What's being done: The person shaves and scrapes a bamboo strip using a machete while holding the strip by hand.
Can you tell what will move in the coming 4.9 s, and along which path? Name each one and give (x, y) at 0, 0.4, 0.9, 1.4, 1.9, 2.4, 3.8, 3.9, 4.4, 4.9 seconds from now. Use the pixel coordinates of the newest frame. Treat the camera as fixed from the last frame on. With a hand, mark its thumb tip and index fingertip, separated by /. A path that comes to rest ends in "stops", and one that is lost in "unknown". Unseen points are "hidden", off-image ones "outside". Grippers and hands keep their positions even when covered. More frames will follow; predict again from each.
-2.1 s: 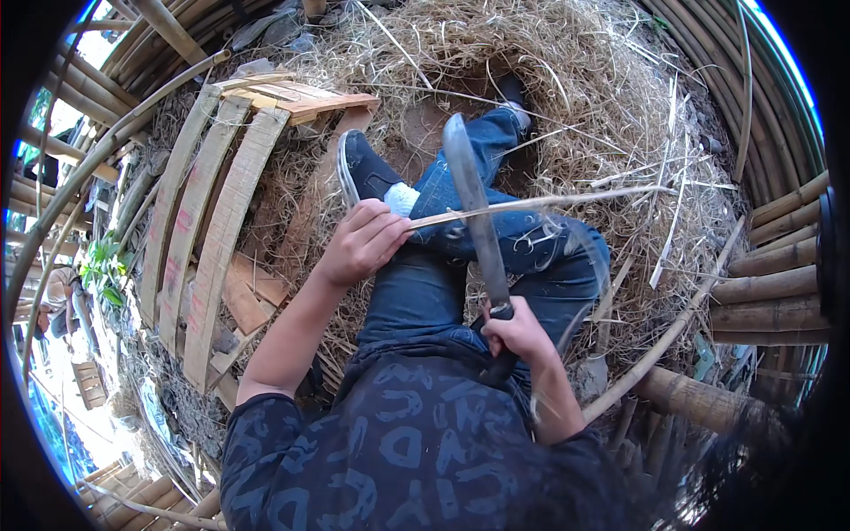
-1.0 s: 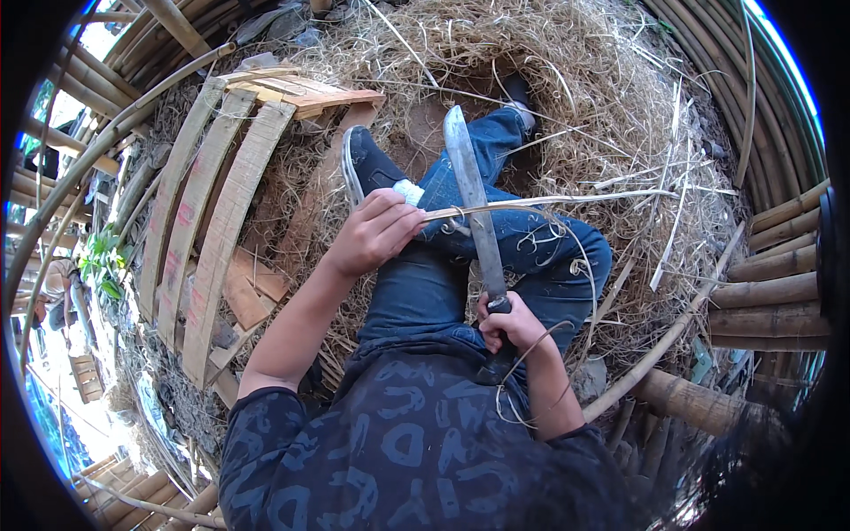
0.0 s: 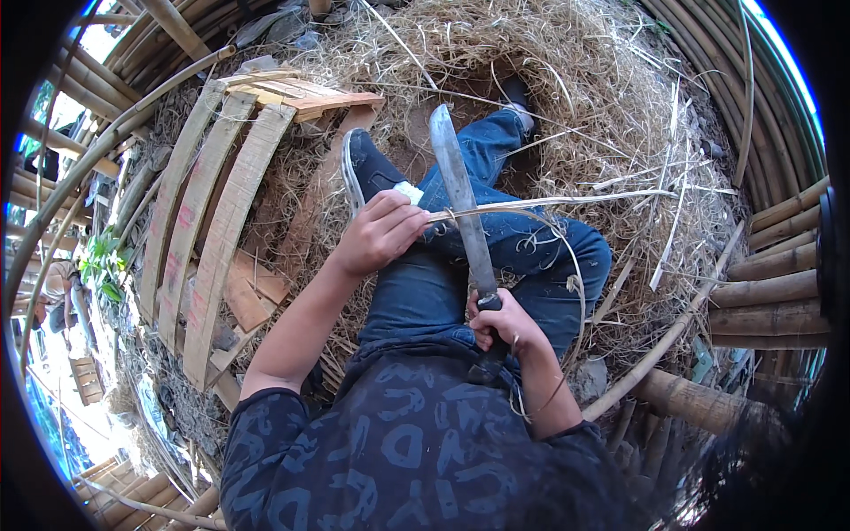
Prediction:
machete with black handle: (474, 236) (480, 234) (470, 234) (477, 230) (490, 230) (465, 241) (445, 243) (474, 234) (498, 242) (505, 238)
thin curled bamboo sliver: (582, 305) (583, 305) (564, 308) (577, 304) (526, 284) (510, 289) (365, 382) (368, 363) (311, 316) hidden
left hand: (424, 226)/(426, 215) (424, 226)/(425, 216) (426, 226)/(427, 215) (412, 221)/(407, 200) (403, 261)/(392, 241) (396, 228)/(395, 205) (411, 227)/(403, 223) (390, 225)/(377, 225) (254, 242)/(267, 254) (298, 377)/(293, 396)
right hand: (471, 323)/(476, 313) (465, 315)/(472, 308) (467, 322)/(473, 312) (470, 323)/(475, 313) (478, 306)/(482, 298) (456, 312)/(464, 306) (450, 326)/(455, 316) (468, 316)/(472, 307) (484, 318)/(492, 310) (490, 313)/(498, 306)

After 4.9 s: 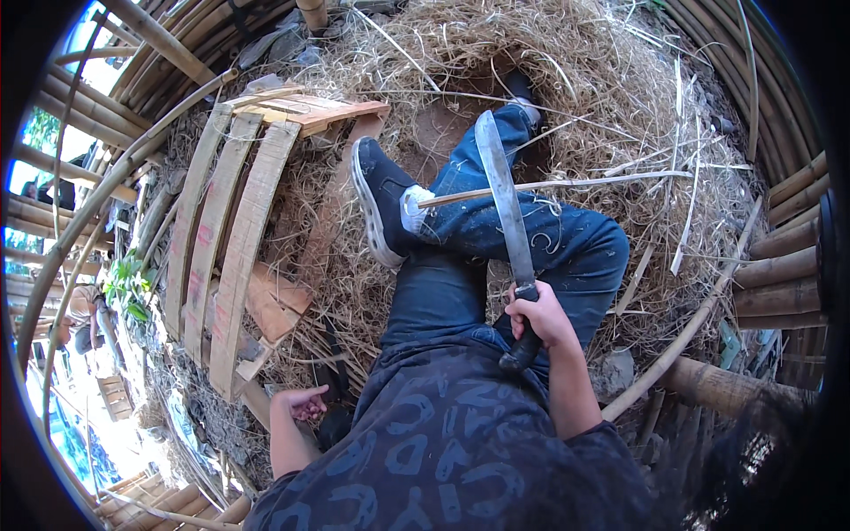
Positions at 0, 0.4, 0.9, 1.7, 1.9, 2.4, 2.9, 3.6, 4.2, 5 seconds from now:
machete with black handle: (514, 232) (528, 232) (569, 233) (463, 280) (471, 289) (573, 246) (500, 275) (503, 272) (503, 273) (518, 240)
long bamboo strip: (558, 183) (560, 181) (583, 187) (600, 233) (598, 239) (597, 241) (593, 238) (593, 238) (588, 239) (565, 236)
left hand: (325, 386)/(321, 405) (390, 245)/(373, 231) (483, 215)/(460, 216) (498, 329)/(488, 328) (501, 327)/(483, 333) (498, 324)/(483, 331) (495, 321)/(480, 331) (491, 321)/(477, 330) (480, 317)/(465, 328) (423, 293)/(401, 301)
right hand: (506, 309)/(513, 301) (518, 299)/(523, 296) (537, 304)/(544, 304) (514, 326)/(530, 312) (530, 328)/(541, 317) (585, 309)/(598, 300) (552, 313)/(561, 305) (556, 314)/(567, 305) (555, 315)/(565, 306) (552, 304)/(565, 296)

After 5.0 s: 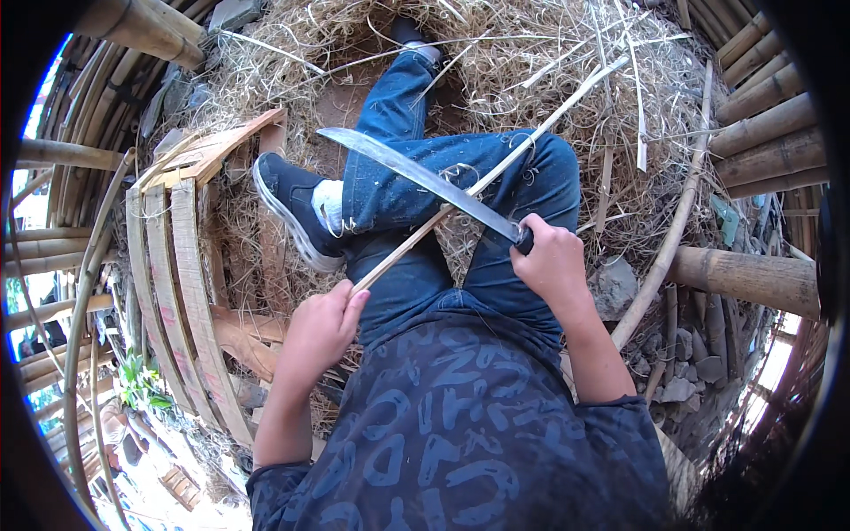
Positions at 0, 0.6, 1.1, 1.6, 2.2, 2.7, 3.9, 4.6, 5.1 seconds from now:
machete with black handle: (449, 194) (406, 202) (382, 238) (418, 239) (411, 240) (476, 193) (411, 251) (410, 259) (387, 273)
long bamboo strip: (497, 173) (484, 203) (514, 194) (526, 197) (524, 193) (523, 192) (521, 197) stops
left hand: (363, 293)/(348, 307) (343, 328)/(345, 334) (403, 309)/(407, 327) (426, 314)/(432, 332) (420, 314)/(420, 332) (419, 316)/(419, 332) (423, 319)/(424, 334) (423, 322)/(425, 335) (422, 321)/(424, 317)
right hand: (512, 248)/(523, 235) (482, 265)/(489, 249) (455, 298)/(469, 282) (487, 287)/(505, 271) (474, 287)/(499, 268) (506, 255)/(529, 245) (464, 278)/(504, 272) (462, 283)/(504, 276) (440, 303)/(481, 294)

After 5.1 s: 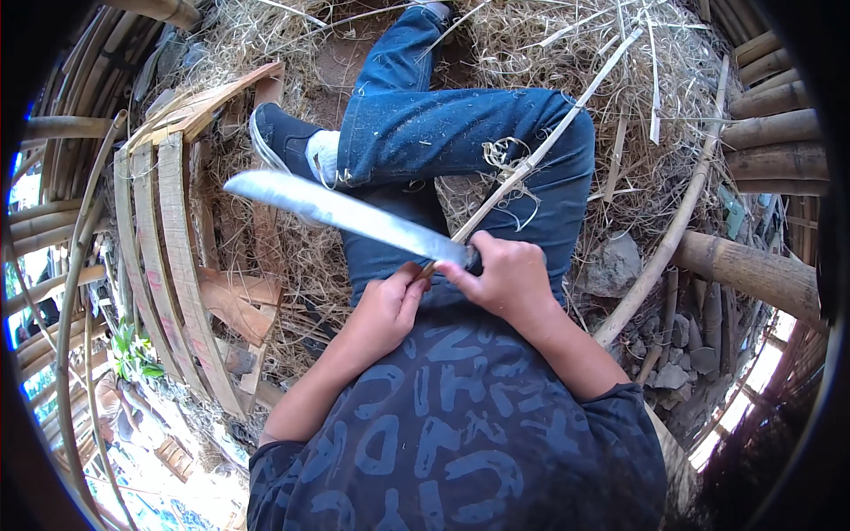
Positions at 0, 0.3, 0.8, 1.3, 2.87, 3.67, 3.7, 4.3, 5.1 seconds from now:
machete with black handle: (385, 228) (400, 211) (468, 149) (407, 187) (416, 183) (483, 154) (483, 152) (488, 152) (497, 147)
long bamboo strip: (534, 159) (533, 157) (548, 148) (545, 150) (542, 157) (554, 147) stops
left hand: (421, 282)/(423, 278) (421, 280)/(421, 278) (421, 278)/(423, 279) (407, 294)/(405, 273) (408, 291)/(407, 271) (415, 285)/(411, 267) (415, 284)/(411, 266) (418, 279)/(419, 258) (415, 270)/(420, 244)
right hand: (442, 263)/(486, 256) (457, 247)/(501, 240) (511, 214)/(532, 227) (467, 243)/(508, 244) (463, 228)/(506, 225) (517, 225)/(548, 230) (521, 221)/(552, 229) (531, 209)/(571, 218) (539, 206)/(583, 218)

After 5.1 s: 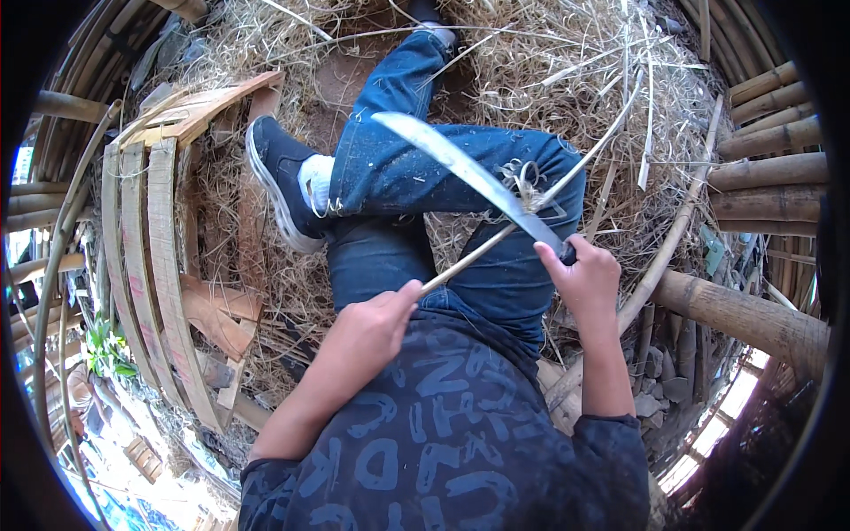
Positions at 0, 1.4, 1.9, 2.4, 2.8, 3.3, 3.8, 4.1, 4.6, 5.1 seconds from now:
machete with black handle: (491, 191) (476, 192) (483, 189) (467, 207) (497, 176) (475, 192) (430, 232) stops
long bamboo strip: (550, 194) (552, 193) (544, 183) (528, 188) (501, 190) (510, 189) (554, 200) (545, 180) stops
left hand: (404, 309)/(410, 285) (457, 286)/(447, 258) (459, 294)/(434, 293) (415, 293)/(397, 312) (336, 289)/(329, 276) (371, 293)/(353, 304) (392, 299)/(380, 310) (387, 294)/(380, 306) stops
right hand: (527, 253)/(567, 265) (516, 262)/(533, 270) (519, 266)/(527, 274) (509, 275)/(526, 278) (528, 258)/(537, 265) (513, 266)/(532, 266) (468, 281)/(501, 276) (467, 276)/(499, 275) (453, 269)/(489, 269) (462, 269)/(496, 269)

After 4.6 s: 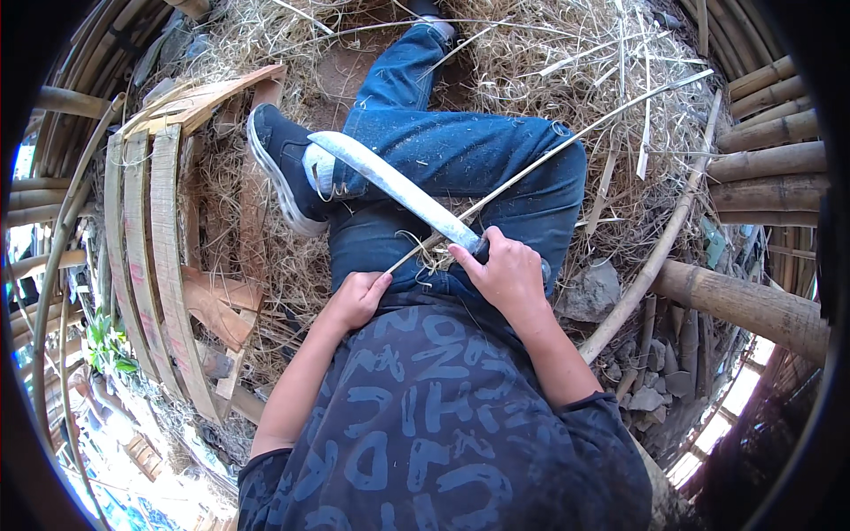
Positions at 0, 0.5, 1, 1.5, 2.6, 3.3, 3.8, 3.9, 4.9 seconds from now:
machete with black handle: (425, 207) (428, 211) (439, 213) (453, 201) (436, 217) (458, 186) (477, 176) (478, 178) (481, 164)
right hand: (453, 250)/(489, 250) (462, 250)/(497, 251) (473, 249)/(507, 247) (488, 245)/(526, 247) (468, 249)/(506, 249) (491, 228)/(524, 235) (506, 219)/(541, 225) (507, 219)/(543, 224) (510, 205)/(547, 217)

